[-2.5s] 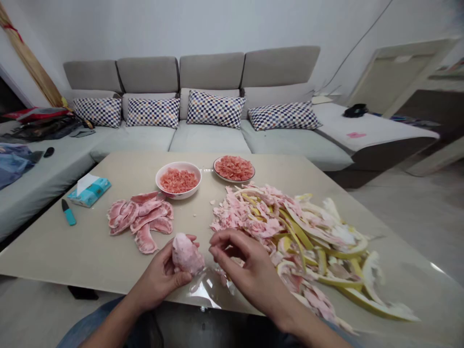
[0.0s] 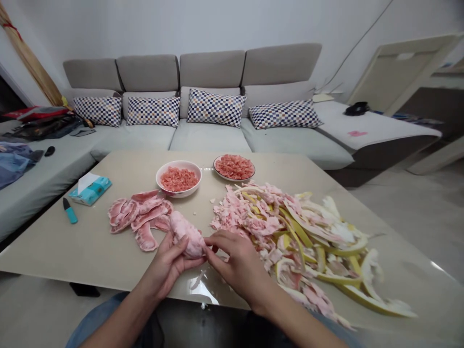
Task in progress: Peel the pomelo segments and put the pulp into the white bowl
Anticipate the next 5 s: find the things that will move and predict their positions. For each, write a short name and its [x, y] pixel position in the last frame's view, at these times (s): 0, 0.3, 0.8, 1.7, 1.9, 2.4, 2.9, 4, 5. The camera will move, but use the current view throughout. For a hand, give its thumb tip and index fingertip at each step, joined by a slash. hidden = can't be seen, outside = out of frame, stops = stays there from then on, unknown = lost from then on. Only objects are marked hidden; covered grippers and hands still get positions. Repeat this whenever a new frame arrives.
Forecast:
large pink pomelo segment: [188, 236] [191, 238] [191, 241] [194, 240] [196, 241] [198, 238] [192, 238] [197, 244] [193, 242]
left hand: [190, 235]/[189, 221] [194, 236]/[195, 225] [193, 240]/[194, 226] [209, 256]/[193, 226] [212, 256]/[193, 227] [210, 255]/[196, 226] [198, 244]/[191, 223] [190, 230]/[196, 219] [183, 225]/[193, 218]
right hand: [206, 247]/[199, 247] [212, 243]/[207, 247] [213, 245]/[204, 240] [212, 243]/[206, 238] [213, 245]/[206, 247] [218, 251]/[216, 255] [238, 227]/[226, 230] [210, 266]/[196, 226] [210, 265]/[196, 223]

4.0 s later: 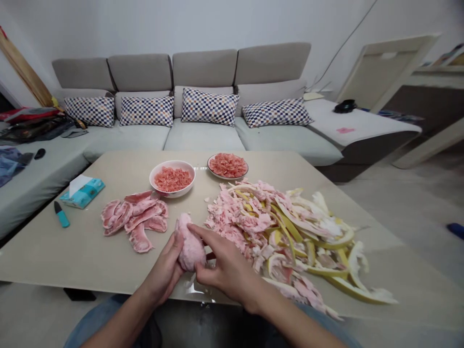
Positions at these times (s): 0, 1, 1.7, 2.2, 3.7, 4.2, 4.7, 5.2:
left hand: [182, 230]/[188, 218] [174, 225]/[186, 218] [195, 247]/[192, 226] [191, 252]/[187, 229] [195, 267]/[190, 238] [195, 266]/[194, 238] [198, 255]/[194, 236] [197, 256]/[193, 240]
right hand: [201, 265]/[188, 226] [202, 264]/[187, 223] [198, 258]/[189, 241] [198, 262]/[188, 229] [201, 272]/[190, 247] [204, 273]/[192, 246] [202, 257]/[192, 236] [202, 257]/[190, 243]

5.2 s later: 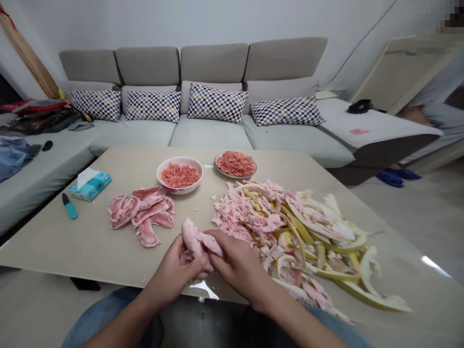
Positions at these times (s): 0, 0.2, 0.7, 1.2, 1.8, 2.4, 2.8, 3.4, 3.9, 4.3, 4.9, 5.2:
large pink pomelo segment: [192, 242] [191, 241] [196, 245] [193, 244] [181, 251] [171, 256] [166, 260] [189, 258] [195, 262] [207, 263] [207, 248] [209, 249]
smaller pink pomelo segment: [211, 244] [206, 252] [219, 250] [216, 247] [229, 232] [209, 230] [146, 199] [147, 193] stops
left hand: [208, 254]/[203, 237] [206, 250]/[202, 236] [210, 254]/[209, 234] [209, 255]/[204, 232] [177, 240]/[181, 228] [170, 239]/[171, 238] [165, 238]/[168, 239] [187, 232]/[196, 238] [199, 231]/[217, 240] [207, 244]/[216, 247] [211, 258]/[212, 234] [212, 258]/[214, 233]
right hand: [212, 255]/[200, 240] [208, 259]/[196, 233] [212, 252]/[204, 239] [206, 247]/[202, 231] [231, 214]/[227, 223] [193, 214]/[200, 233] [132, 199]/[129, 196] [218, 229]/[215, 233] [216, 261]/[202, 228] [215, 249]/[211, 239] [218, 249]/[208, 229] [220, 241]/[211, 229]

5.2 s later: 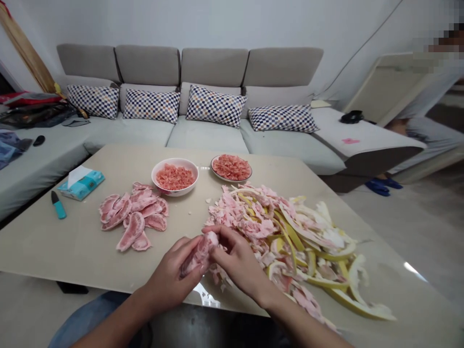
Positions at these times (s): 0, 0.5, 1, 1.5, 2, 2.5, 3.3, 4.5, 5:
large pink pomelo segment: [201, 254] [200, 250] [202, 253] [201, 248] [200, 242] [201, 242] [195, 234] [207, 248] [210, 252]
left hand: [204, 263]/[207, 238] [201, 262]/[203, 233] [205, 264]/[207, 237] [204, 266]/[201, 229] [204, 261]/[196, 223] [203, 265]/[198, 226] [196, 238]/[194, 214] [207, 266]/[204, 227] [210, 271]/[209, 231]
right hand: [212, 246]/[204, 233] [216, 229]/[207, 229] [220, 230]/[213, 234] [231, 221]/[227, 223] [209, 262]/[199, 237] [208, 250]/[207, 250] [198, 268]/[189, 232] [212, 244]/[207, 231] [214, 236]/[216, 237]

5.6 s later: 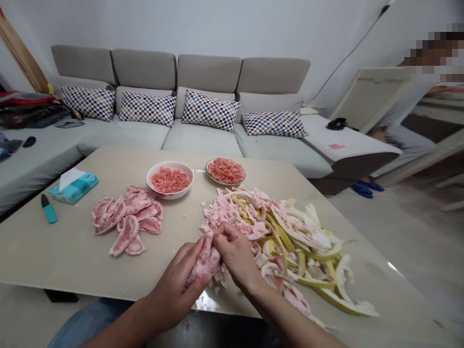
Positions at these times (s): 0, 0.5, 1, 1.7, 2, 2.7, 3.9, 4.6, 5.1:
large pink pomelo segment: [205, 259] [195, 241] [201, 244] [202, 249] [202, 246] [193, 240] [187, 252] [187, 251] [191, 249]
left hand: [204, 276]/[207, 238] [198, 257]/[193, 223] [199, 262]/[200, 231] [191, 249]/[192, 223] [197, 258]/[200, 228] [193, 251]/[189, 223] [185, 239]/[189, 235] [182, 239]/[185, 236] [184, 237]/[189, 229]
right hand: [212, 234]/[217, 242] [195, 243]/[190, 241] [201, 256]/[202, 249] [209, 256]/[201, 240] [208, 248]/[200, 239] [193, 240]/[194, 225] [192, 239]/[186, 230] [200, 231]/[193, 225] [202, 227]/[195, 221]

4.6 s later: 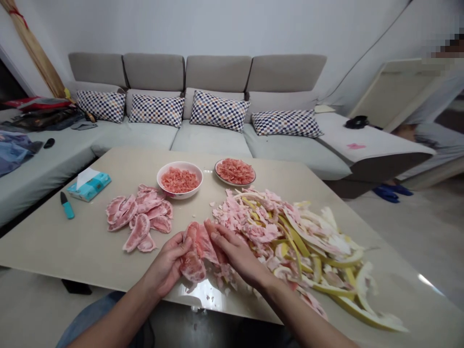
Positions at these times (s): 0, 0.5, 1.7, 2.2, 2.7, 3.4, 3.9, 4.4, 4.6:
large pink pomelo segment: [199, 250] [203, 248] [204, 258] [198, 257] [193, 260] [201, 251] [197, 238] [218, 233] [218, 235]
left hand: [194, 238]/[196, 236] [196, 236]/[201, 229] [216, 258]/[208, 236] [202, 256]/[201, 234] [195, 265]/[197, 250] [196, 259]/[199, 249] [175, 232]/[185, 238] [173, 227]/[177, 232] [175, 195]/[177, 199]
right hand: [211, 231]/[203, 225] [214, 227]/[205, 221] [203, 236]/[204, 243] [207, 234]/[207, 238] [205, 233]/[207, 239] [212, 225]/[215, 233] [209, 216]/[206, 221] [224, 211]/[222, 222] [229, 209]/[229, 220]

